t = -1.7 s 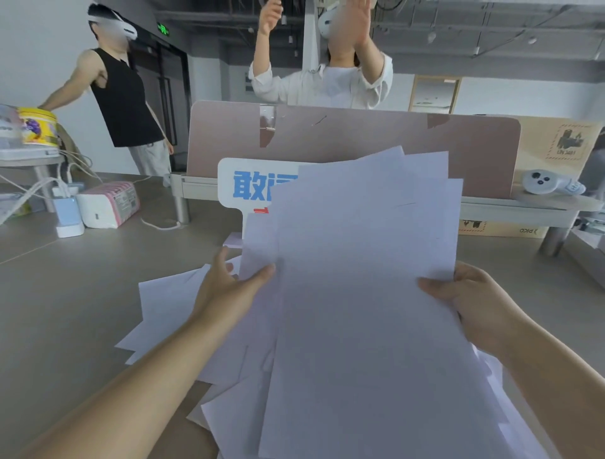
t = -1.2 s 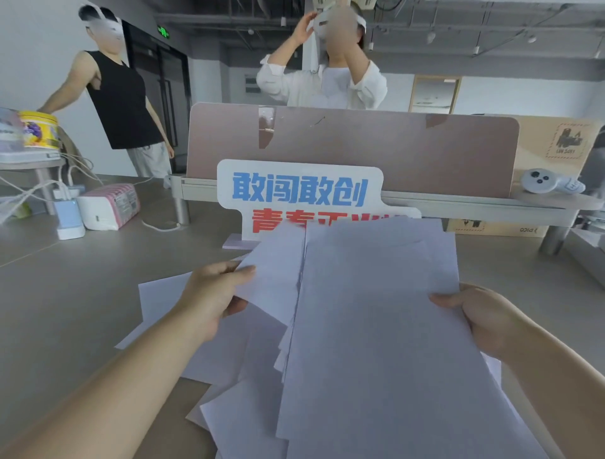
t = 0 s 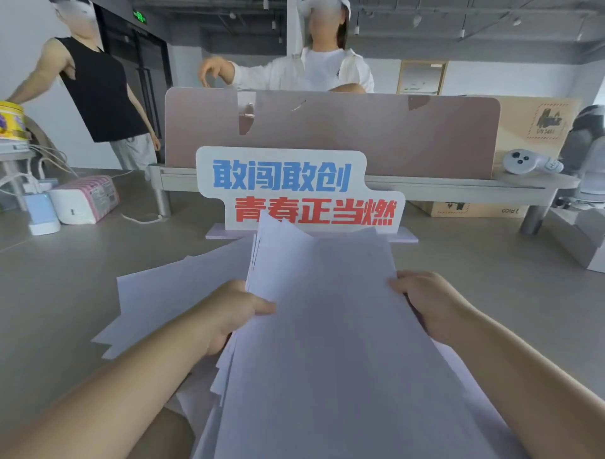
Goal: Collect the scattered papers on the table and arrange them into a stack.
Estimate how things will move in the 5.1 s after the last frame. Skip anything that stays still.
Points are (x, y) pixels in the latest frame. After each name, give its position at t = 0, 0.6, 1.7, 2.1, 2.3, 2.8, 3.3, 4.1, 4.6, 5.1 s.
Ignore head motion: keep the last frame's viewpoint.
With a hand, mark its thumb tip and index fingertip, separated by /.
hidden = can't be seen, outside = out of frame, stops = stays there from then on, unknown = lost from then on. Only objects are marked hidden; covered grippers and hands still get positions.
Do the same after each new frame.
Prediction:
stack of white paper: (336, 350) (303, 338) (311, 330) (309, 325) (305, 327) (302, 324) (307, 327) (317, 364) (318, 334) (315, 338)
loose white paper sheets: hidden hidden (421, 324) (426, 323) (409, 294) (405, 269) (409, 285) (375, 191) hidden hidden
left hand: (277, 308)/(278, 302) (259, 295)/(263, 283) (263, 299)/(266, 290) (262, 299)/(266, 291) (254, 291)/(256, 289) (242, 282)/(248, 285) (248, 284)/(256, 285) (251, 293)/(258, 295) (261, 299)/(257, 295) (259, 298)/(254, 292)
right hand: (385, 288)/(373, 285) (441, 349)/(444, 341) (438, 293)/(446, 296) (410, 289)/(396, 302) (433, 300)/(381, 282) (418, 276)/(408, 265) (413, 279)/(405, 278) (430, 195)/(423, 197) (359, 279)/(359, 290) (405, 280)/(409, 291)

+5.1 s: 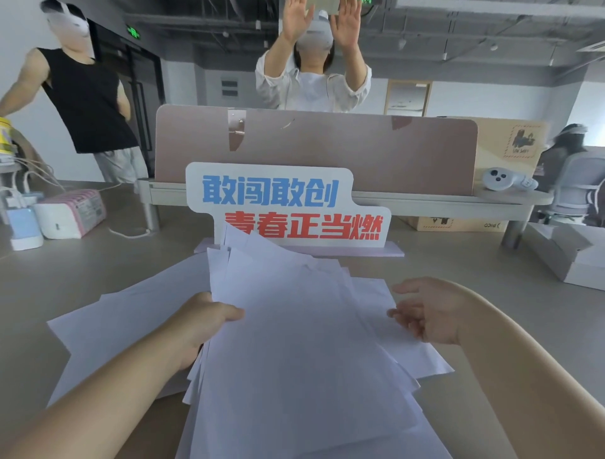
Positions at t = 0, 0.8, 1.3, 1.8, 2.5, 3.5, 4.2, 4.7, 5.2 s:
stack of white paper: (302, 355) (299, 361) (296, 360) (298, 354) (295, 361) (295, 323) (357, 325) (354, 338) (356, 349)
loose white paper sheets: (128, 322) (128, 322) (128, 322) (128, 322) (128, 322) (128, 322) (185, 320) (215, 353) (220, 348)
loose white paper sheets: (397, 331) (397, 331) (405, 333) (403, 329) (405, 227) hidden hidden hidden hidden
left hand: (246, 315)/(242, 308) (244, 315)/(245, 309) (242, 316)/(240, 310) (241, 317)/(241, 312) (235, 318)/(234, 309) (235, 295)/(237, 282) (221, 314)/(195, 297) (225, 294)/(204, 285) (221, 330)/(224, 321)
right hand: (391, 295)/(395, 306) (407, 304)/(416, 313) (393, 309)/(393, 315) (389, 309)/(386, 314) (483, 190)/(468, 193) (348, 281)/(361, 304) (391, 302)/(380, 296) (390, 309)/(379, 307) (395, 315)/(391, 321)

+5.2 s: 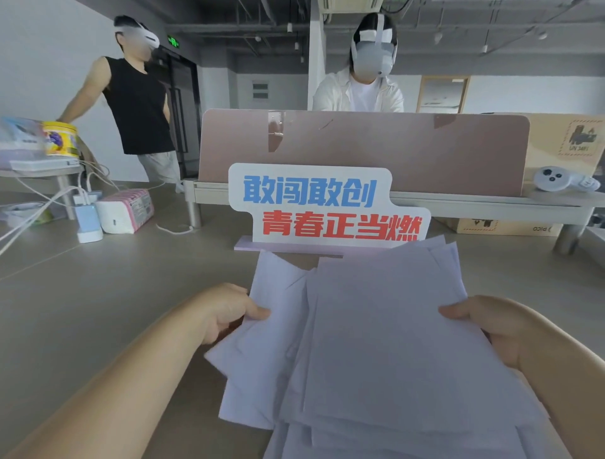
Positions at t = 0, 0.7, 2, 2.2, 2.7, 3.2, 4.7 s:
stack of white paper: (397, 350) (386, 353) (373, 147) (374, 124) (368, 137) (364, 171) (391, 193)
loose white paper sheets: (265, 341) (259, 368) hidden hidden hidden hidden hidden
left hand: (265, 323)/(267, 315) (264, 328)/(282, 319) (314, 111)/(311, 111) (317, 112)/(317, 109) (328, 130)/(328, 143) (327, 136)/(321, 107) (340, 82)/(338, 78)
right hand: (439, 318)/(434, 324) (445, 312)/(433, 307) (429, 155)/(415, 157) (424, 159)/(412, 161) (421, 166)/(410, 165) (429, 149)/(428, 136) (476, 95)/(465, 87)

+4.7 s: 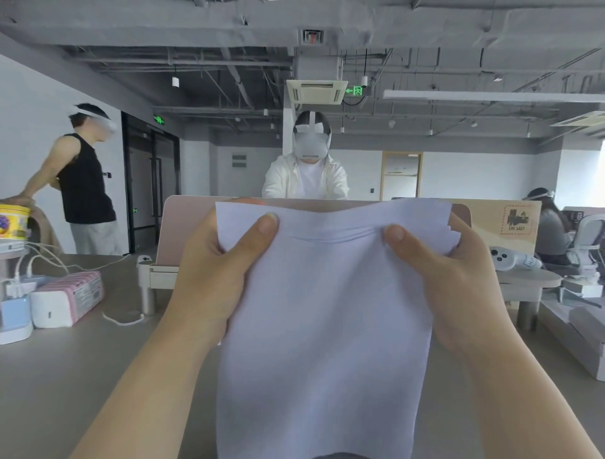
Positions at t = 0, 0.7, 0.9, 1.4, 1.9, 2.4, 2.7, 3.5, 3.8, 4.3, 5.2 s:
stack of white paper: (326, 326) (326, 326) (325, 328) (327, 339) (329, 345) (324, 345) (326, 360) (331, 366) (322, 442) (322, 350) (329, 384)
left hand: (270, 216)/(271, 208) (292, 240)/(254, 163) (280, 231)/(269, 199) (287, 238)/(274, 225) (292, 391)/(283, 363) (272, 374)/(276, 371) (280, 373)/(285, 373) (279, 400)/(294, 385) (247, 422)/(251, 431) (244, 349)/(246, 339) (256, 393)/(256, 352)
right hand: (395, 235)/(390, 219) (392, 224)/(429, 173) (396, 229)/(415, 179) (401, 251)/(397, 227) (379, 354)/(370, 354) (369, 369)/(360, 361) (374, 366)/(362, 364) (396, 365)/(387, 358) (423, 404)/(415, 433) (418, 357)/(403, 348) (416, 366)/(398, 356)

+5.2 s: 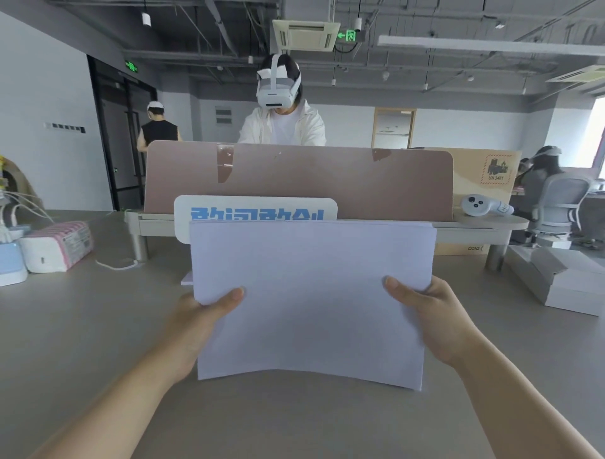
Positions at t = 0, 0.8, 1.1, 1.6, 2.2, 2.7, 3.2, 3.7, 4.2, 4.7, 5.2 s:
stack of white paper: (312, 298) (301, 266) (290, 322) (300, 354) (309, 262) (310, 265) (332, 261) (338, 252) (301, 326) (294, 350) (308, 295)
left hand: (247, 298)/(247, 277) (281, 289)/(283, 281) (254, 322)/(259, 311) (254, 333)/(257, 326) (269, 280)/(270, 269) (269, 289)/(271, 276) (264, 291)/(268, 286) (297, 292)/(304, 278) (240, 344)/(250, 339) (233, 330)/(236, 329) (236, 297)/(237, 279)
right hand: (388, 282)/(374, 277) (362, 275)/(354, 270) (384, 286)/(357, 299) (351, 332)/(340, 335) (356, 275)/(345, 272) (358, 278)/(345, 278) (375, 272)/(359, 263) (372, 268)/(364, 256) (405, 309)/(391, 318) (379, 338)/(372, 341) (386, 281)/(374, 286)

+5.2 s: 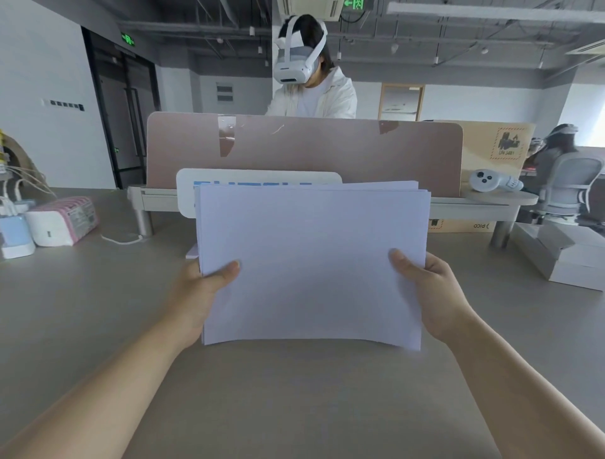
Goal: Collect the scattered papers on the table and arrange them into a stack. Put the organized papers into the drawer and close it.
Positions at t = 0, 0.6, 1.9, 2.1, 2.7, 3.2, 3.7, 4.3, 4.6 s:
stack of white paper: (312, 265) (319, 264) (414, 298) (596, 365) hidden outside outside outside outside
left hand: (240, 266)/(241, 250) (245, 261)/(239, 239) (336, 260)/(335, 255) (490, 297)/(464, 300) outside outside outside outside outside
right hand: (390, 252)/(378, 257) (397, 254)/(384, 247) (509, 289)/(490, 286) outside unknown

